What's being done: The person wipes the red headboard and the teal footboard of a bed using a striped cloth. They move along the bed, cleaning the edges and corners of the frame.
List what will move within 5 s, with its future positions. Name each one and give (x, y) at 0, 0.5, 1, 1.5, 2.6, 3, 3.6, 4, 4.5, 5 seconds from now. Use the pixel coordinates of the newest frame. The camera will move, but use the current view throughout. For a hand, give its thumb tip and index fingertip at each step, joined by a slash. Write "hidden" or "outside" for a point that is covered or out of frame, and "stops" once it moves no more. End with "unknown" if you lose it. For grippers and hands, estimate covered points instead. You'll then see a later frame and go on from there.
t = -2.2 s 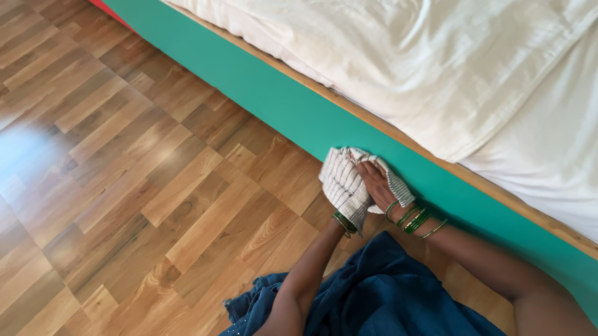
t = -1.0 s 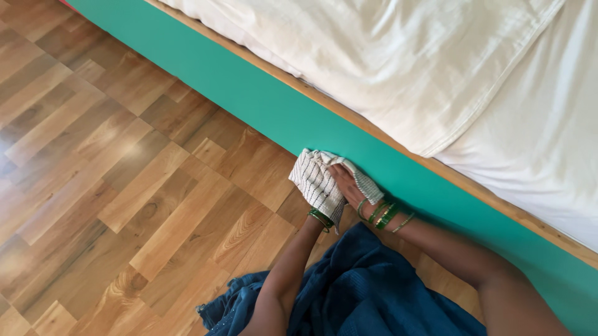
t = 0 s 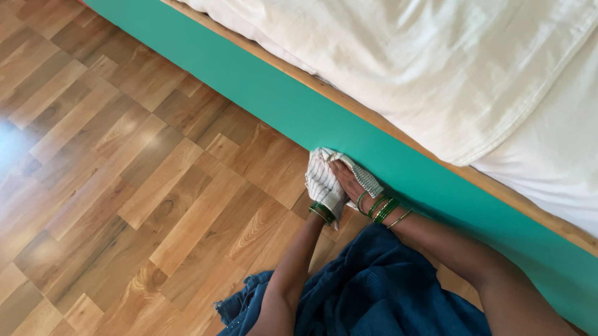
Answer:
striped white cloth: (336, 180) (349, 174) (331, 157) (344, 186) (380, 174) (356, 138) (308, 107) (306, 106) (319, 121) (360, 146)
left hand: (345, 164)/(333, 144) (366, 165)/(353, 141) (346, 155)/(331, 134) (326, 161)/(342, 155) (380, 179)/(377, 164) (364, 140)/(360, 124) (328, 114)/(325, 95) (327, 113)/(324, 96) (337, 118)/(332, 94) (368, 137)/(368, 114)
right hand: (345, 184)/(333, 165) (369, 173)/(349, 154) (347, 154)/(328, 137) (355, 187)/(342, 168) (406, 186)/(401, 164) (385, 162)/(385, 136) (329, 131)/(327, 99) (326, 128)/(321, 98) (341, 151)/(339, 112) (379, 172)/(378, 139)

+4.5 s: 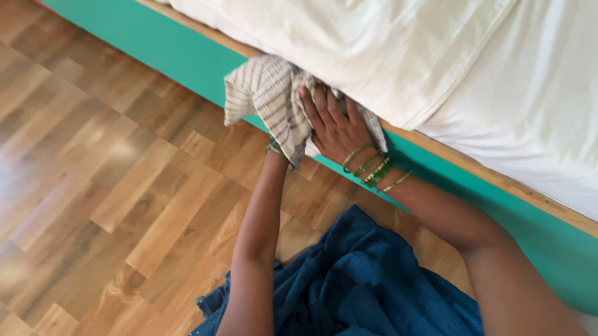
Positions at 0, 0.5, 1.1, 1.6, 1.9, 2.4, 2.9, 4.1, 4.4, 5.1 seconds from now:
striped white cloth: (292, 105) (331, 125) (299, 112) (284, 100) (310, 110) (372, 138) (330, 117) (345, 129) (368, 139) (317, 118)
left hand: (311, 103)/(305, 80) (340, 118)/(339, 97) (309, 109)/(308, 92) (304, 103)/(297, 85) (337, 116)/(321, 94) (380, 132)/(381, 113) (331, 112)/(335, 98) (361, 119)/(358, 98) (372, 127)/(375, 111) (320, 113)/(326, 101)
right hand: (313, 129)/(306, 90) (349, 146)/(344, 113) (318, 124)/(306, 98) (300, 107)/(283, 80) (327, 120)/(306, 99) (379, 157)/(370, 133) (341, 136)/(332, 112) (357, 149)/(344, 129) (378, 155)/(369, 138) (325, 127)/(315, 105)

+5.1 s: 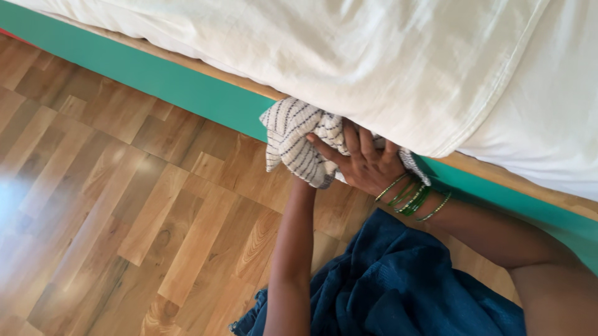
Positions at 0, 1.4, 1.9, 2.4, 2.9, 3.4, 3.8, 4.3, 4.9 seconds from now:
striped white cloth: (318, 140) (370, 156) (326, 137) (288, 120) (295, 125) (320, 149) (334, 180) (320, 132) (290, 130)
left hand: (321, 129)/(326, 112) (357, 143)/(369, 129) (333, 125)/(333, 108) (312, 111)/(306, 90) (330, 121)/(312, 96) (332, 144)/(317, 125) (331, 170)/(318, 153) (337, 143)/(326, 121) (306, 138)/(297, 121)
right hand: (327, 157)/(313, 138) (380, 179)/(367, 162) (339, 155)/(318, 138) (300, 134)/(268, 119) (313, 146)/(280, 136) (332, 150)/(306, 136) (344, 180)/(326, 169) (336, 152)/(315, 132) (297, 134)/(272, 117)

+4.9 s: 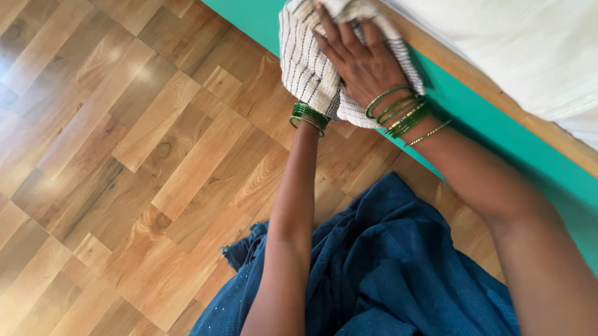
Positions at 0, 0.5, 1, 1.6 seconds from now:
striped white cloth: (332, 58) (375, 139) (421, 128) (393, 99)
left hand: (343, 75)/(337, 52) (390, 139)/(382, 120) (430, 141)/(428, 119) (397, 121)/(395, 101)
right hand: (344, 63)/(324, 31) (391, 139)/(374, 125) (450, 133)/(426, 110) (425, 115)/(408, 84)

